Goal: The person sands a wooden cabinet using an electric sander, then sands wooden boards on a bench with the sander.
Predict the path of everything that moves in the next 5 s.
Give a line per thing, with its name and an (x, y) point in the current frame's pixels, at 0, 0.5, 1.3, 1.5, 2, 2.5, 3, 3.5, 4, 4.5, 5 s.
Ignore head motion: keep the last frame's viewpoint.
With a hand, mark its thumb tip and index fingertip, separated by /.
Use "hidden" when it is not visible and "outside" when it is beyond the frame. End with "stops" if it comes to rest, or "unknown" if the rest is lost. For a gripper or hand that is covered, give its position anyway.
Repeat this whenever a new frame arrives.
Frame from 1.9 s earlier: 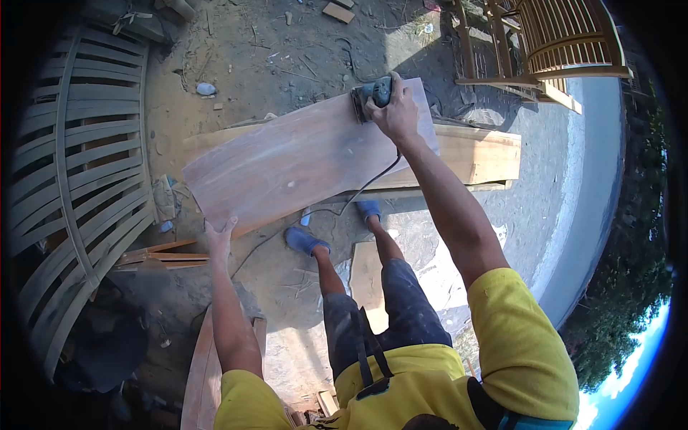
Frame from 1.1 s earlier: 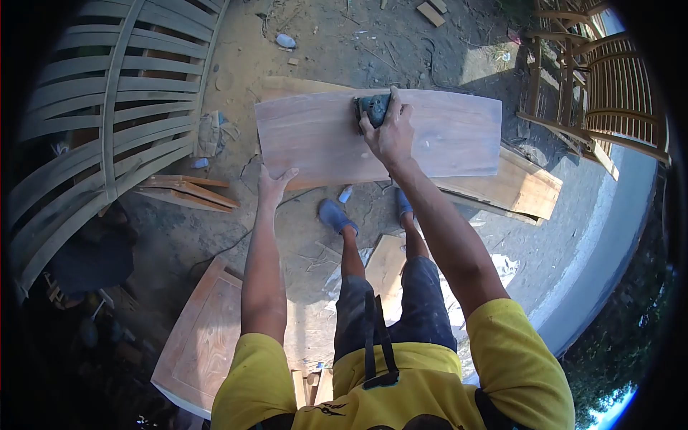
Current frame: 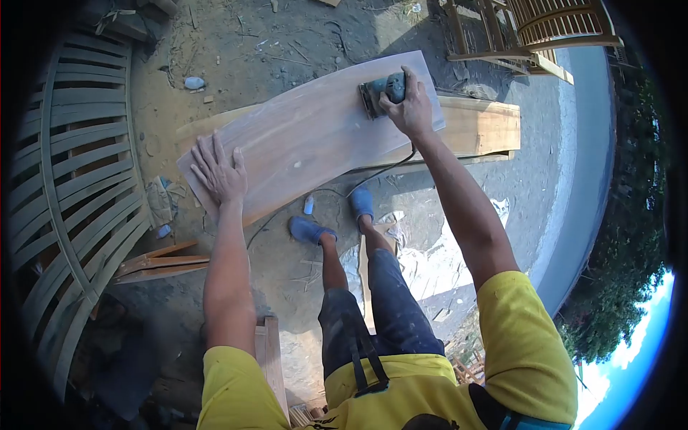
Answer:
teal electric palm sander: (382, 94) (361, 109) (435, 119) (376, 148) (406, 135) (417, 137) (297, 194) (233, 220) (396, 231) (432, 211) (336, 171)
wide pale wooden board: (310, 140) (322, 126) (339, 121) (341, 120) (342, 123) (316, 140) (287, 151) (287, 151) (316, 135) (320, 137) (278, 145)
left hand: (238, 149)/(216, 132) (238, 149)/(216, 130) (234, 149)/(216, 129) (234, 148)/(216, 129) (234, 148)/(217, 129) (235, 147)/(216, 129) (308, 323)/(283, 317) (241, 269)/(232, 262) (196, 193)/(203, 202) (185, 155)/(188, 164) (206, 174)/(192, 154)
right hand: (382, 95)/(404, 65) (357, 120)/(383, 88) (434, 120)/(456, 101) (367, 165)/(391, 130) (401, 147)/(423, 119) (417, 137)/(440, 117) (294, 201)/(313, 166) (232, 230)/(240, 193) (393, 240)/(417, 215) (433, 227)/(450, 198) (351, 182)/(334, 153)

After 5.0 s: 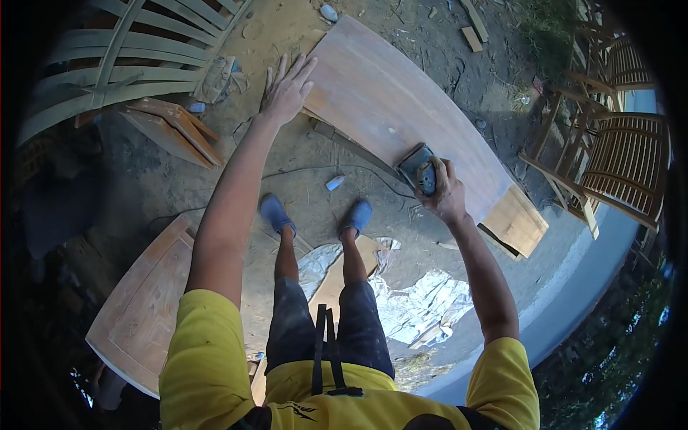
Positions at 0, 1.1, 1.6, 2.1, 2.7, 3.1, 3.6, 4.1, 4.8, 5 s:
teal electric palm sander: (420, 170) (414, 156) (391, 129) (320, 111) (300, 104) (294, 107) (426, 175) (324, 70) (455, 205) (439, 197)
left hand: (310, 83)/(315, 57) (290, 297)/(263, 279) (293, 292)/(267, 278) (290, 287)/(266, 275) stops
right hand: (423, 187)/(431, 155) (414, 166)/(435, 139) (392, 139)/(408, 107) (324, 123)/(329, 86) (304, 114)/(307, 77) (297, 118)/(303, 82) (425, 184)/(447, 159) (323, 77)/(338, 41) (452, 204)/(479, 206) (439, 197)/(466, 205)

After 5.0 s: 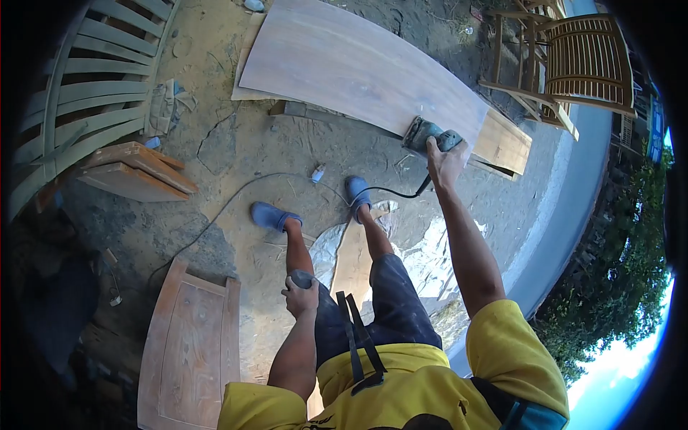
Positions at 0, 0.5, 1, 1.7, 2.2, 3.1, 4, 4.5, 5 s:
teal electric palm sander: (430, 138) (312, 87) (458, 148) (378, 17) outside (450, 74) (426, 76) (492, 121) (465, 118)
wide pale wooden board: (363, 73) (363, 73) (381, 84) (372, 78) (372, 77) (378, 85) (388, 92) stops
left hand: (314, 282)/(287, 278) (306, 276)/(282, 271) (317, 61)/(298, 36) (306, 52)/(287, 30) (300, 55)/(280, 36) (307, 53)/(285, 33) stops
right hand: (431, 138)/(458, 138) (297, 109)/(332, 70) (455, 148)/(479, 146) (366, 18)/(405, 7) (309, 5)/outside (444, 76)/(473, 70) (410, 88)/(437, 63) (491, 119)/(511, 122) (458, 125)/(480, 114)

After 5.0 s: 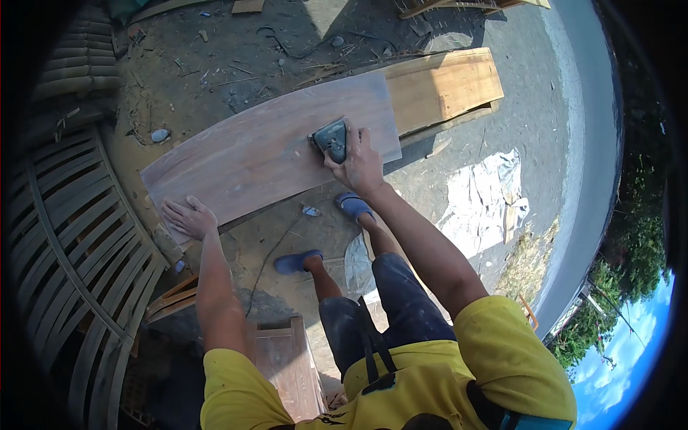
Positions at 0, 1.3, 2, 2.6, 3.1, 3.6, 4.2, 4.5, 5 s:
teal electric palm sander: (331, 141) (450, 229) (488, 244) (518, 224) (373, 204) (450, 139) (322, 208) (443, 123) (405, 133)
wide pale wooden board: (274, 150) (276, 154) (349, 237) (320, 197) (304, 190) (325, 173) (326, 155) (322, 157) (314, 164)
left hand: (190, 194)/(165, 198) (216, 173)/(190, 144) (285, 295)/(258, 285) (262, 222)/(255, 210) (227, 227)/(214, 222) (232, 231)/(220, 227) (232, 230)/(219, 228) stops
right hand: (327, 155)/(347, 118) (448, 228)/(470, 222) (491, 247)/(509, 243) (516, 236)/(549, 210) (364, 228)/(418, 166) (445, 148)/(488, 108) (299, 250)/(315, 180) (428, 150)/(472, 94) (389, 159)/(441, 99)

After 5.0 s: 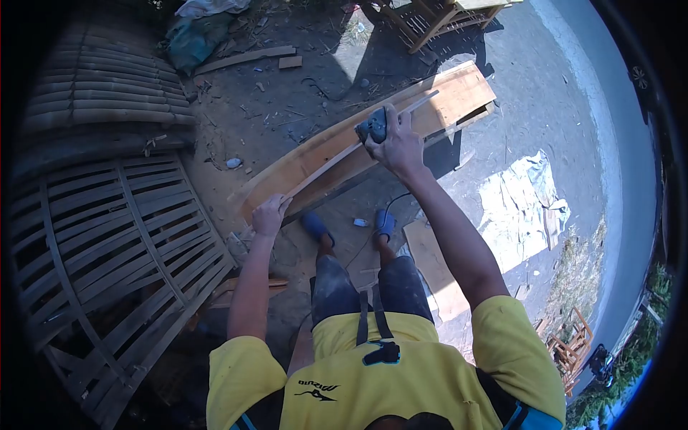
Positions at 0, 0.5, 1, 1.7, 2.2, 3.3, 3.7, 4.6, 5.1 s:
teal electric palm sander: (373, 127) (366, 132) (393, 108) (488, 140) (480, 267) (449, 204) (413, 151) (391, 135) (344, 154)
wide pale wooden board: (342, 161) (340, 159) (344, 157) (359, 136) (326, 102) (327, 180) (312, 182) (322, 175) (324, 173)
left hand: (291, 198)/(282, 200) (289, 199)/(279, 200) (290, 198)/(280, 199) (332, 162)/(325, 158) (314, 113)/(308, 108) (288, 186)/(273, 201) (290, 190)/(266, 181) (278, 197)/(270, 198) (280, 198)/(272, 200)
right hand: (368, 142)/(388, 105) (359, 152)/(371, 113) (385, 126)/(408, 92) (486, 138)/(509, 128) (478, 265)/(497, 262) (448, 210)/(472, 185) (410, 154)/(433, 126) (387, 140)/(409, 111) (334, 174)/(352, 136)

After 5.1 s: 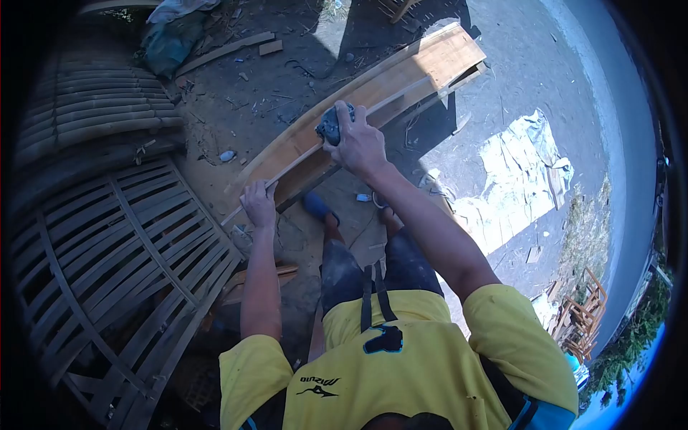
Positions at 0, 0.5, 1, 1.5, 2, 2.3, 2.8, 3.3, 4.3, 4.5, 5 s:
teal electric palm sander: (334, 124) (412, 83) (321, 140) (382, 98) (349, 114) (339, 113) (332, 122) (491, 96) (530, 59) hidden (46, 277)
wide pale wooden board: (317, 148) (324, 142) (321, 140) (313, 148) (309, 146) (303, 152) (319, 144) (341, 134) (241, 125) (224, 152) (222, 165)
left hand: (275, 181)/(268, 184) (273, 178)/(265, 181) (273, 179)/(264, 182) (273, 177)/(264, 181) (251, 194)/(246, 193) (239, 207)/(237, 204) (241, 208)/(240, 204) (350, 131)/(348, 123) (205, 161)/(197, 137) (199, 182)/(202, 162) (211, 168)/(209, 153)
right hand: (326, 146)/(340, 104) (407, 87)/(430, 60) (313, 160)/(322, 116) (379, 102)/(400, 68) (348, 123)/(369, 89) (334, 116)/(355, 82) (327, 143)/(341, 101) (491, 92)/(512, 87) unknown

